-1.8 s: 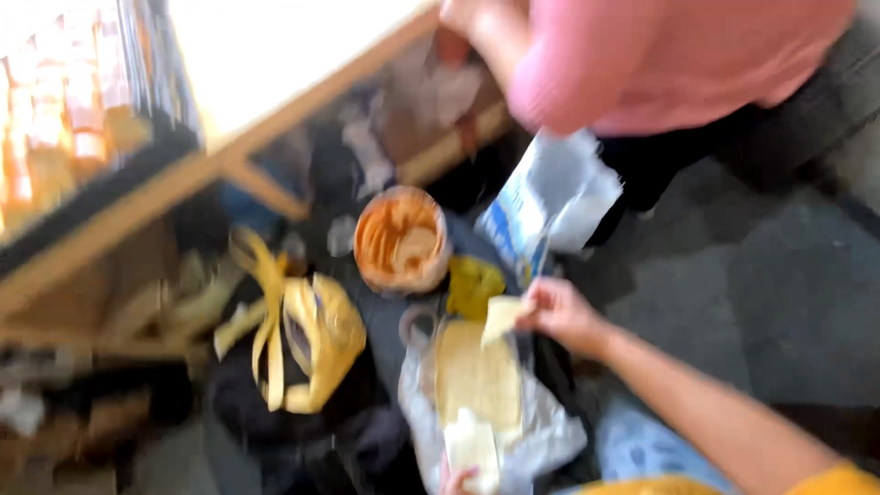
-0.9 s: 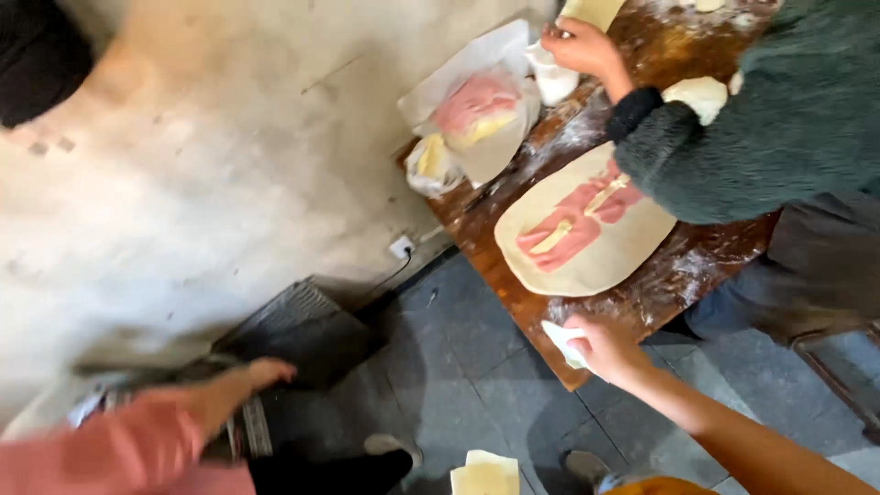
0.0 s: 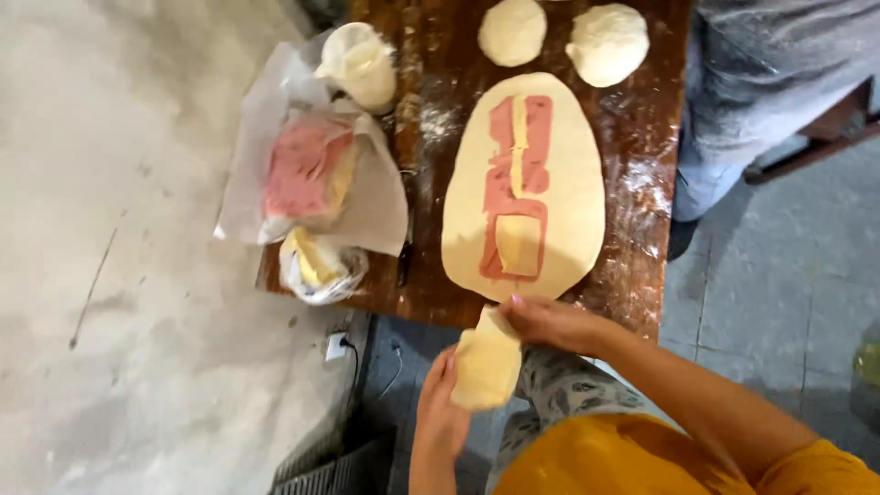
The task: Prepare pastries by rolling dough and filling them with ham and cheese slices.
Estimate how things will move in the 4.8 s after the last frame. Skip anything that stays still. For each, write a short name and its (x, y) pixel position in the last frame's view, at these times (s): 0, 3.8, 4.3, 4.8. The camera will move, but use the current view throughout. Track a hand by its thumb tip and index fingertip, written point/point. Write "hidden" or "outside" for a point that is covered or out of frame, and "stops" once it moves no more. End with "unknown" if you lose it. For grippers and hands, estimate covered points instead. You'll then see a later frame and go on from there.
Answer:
right hand: (510, 303)/(495, 312) outside outside outside

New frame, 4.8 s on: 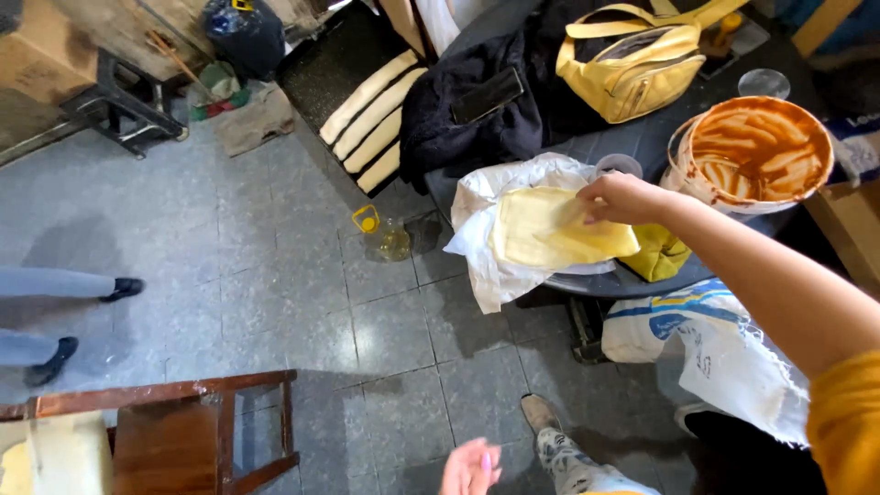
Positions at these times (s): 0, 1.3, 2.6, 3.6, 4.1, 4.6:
large pale yellow cheese slice: (575, 230) outside outside outside outside outside
left hand: (482, 473)/(475, 454) outside outside unknown
right hand: (588, 224)/(576, 203) outside outside outside outside outside

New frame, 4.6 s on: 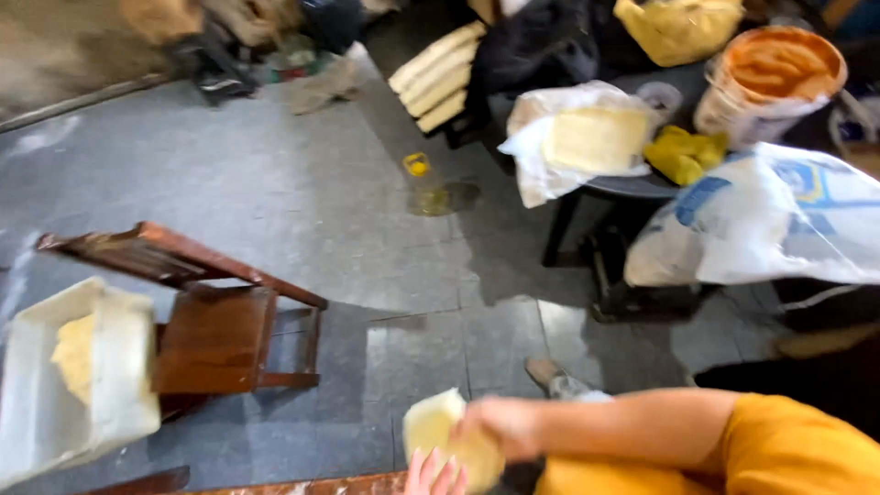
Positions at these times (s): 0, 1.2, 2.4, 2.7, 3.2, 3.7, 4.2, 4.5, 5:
left hand: (395, 475)/(425, 433) outside outside outside outside outside outside outside outside
right hand: (457, 424)/(444, 431) (538, 301)/(537, 286) outside outside outside outside outside outside outside

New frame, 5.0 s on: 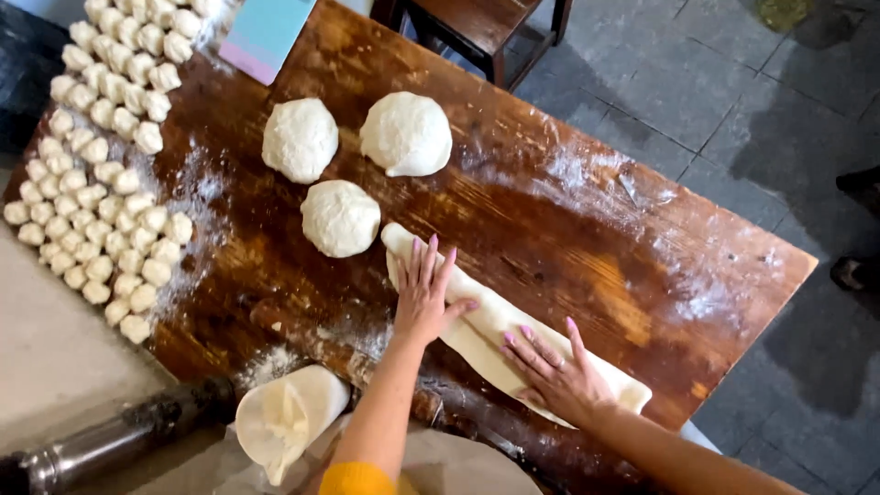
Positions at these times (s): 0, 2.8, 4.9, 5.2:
flattened dough sheet for a ham and cheese roll: (506, 334) hidden outside outside

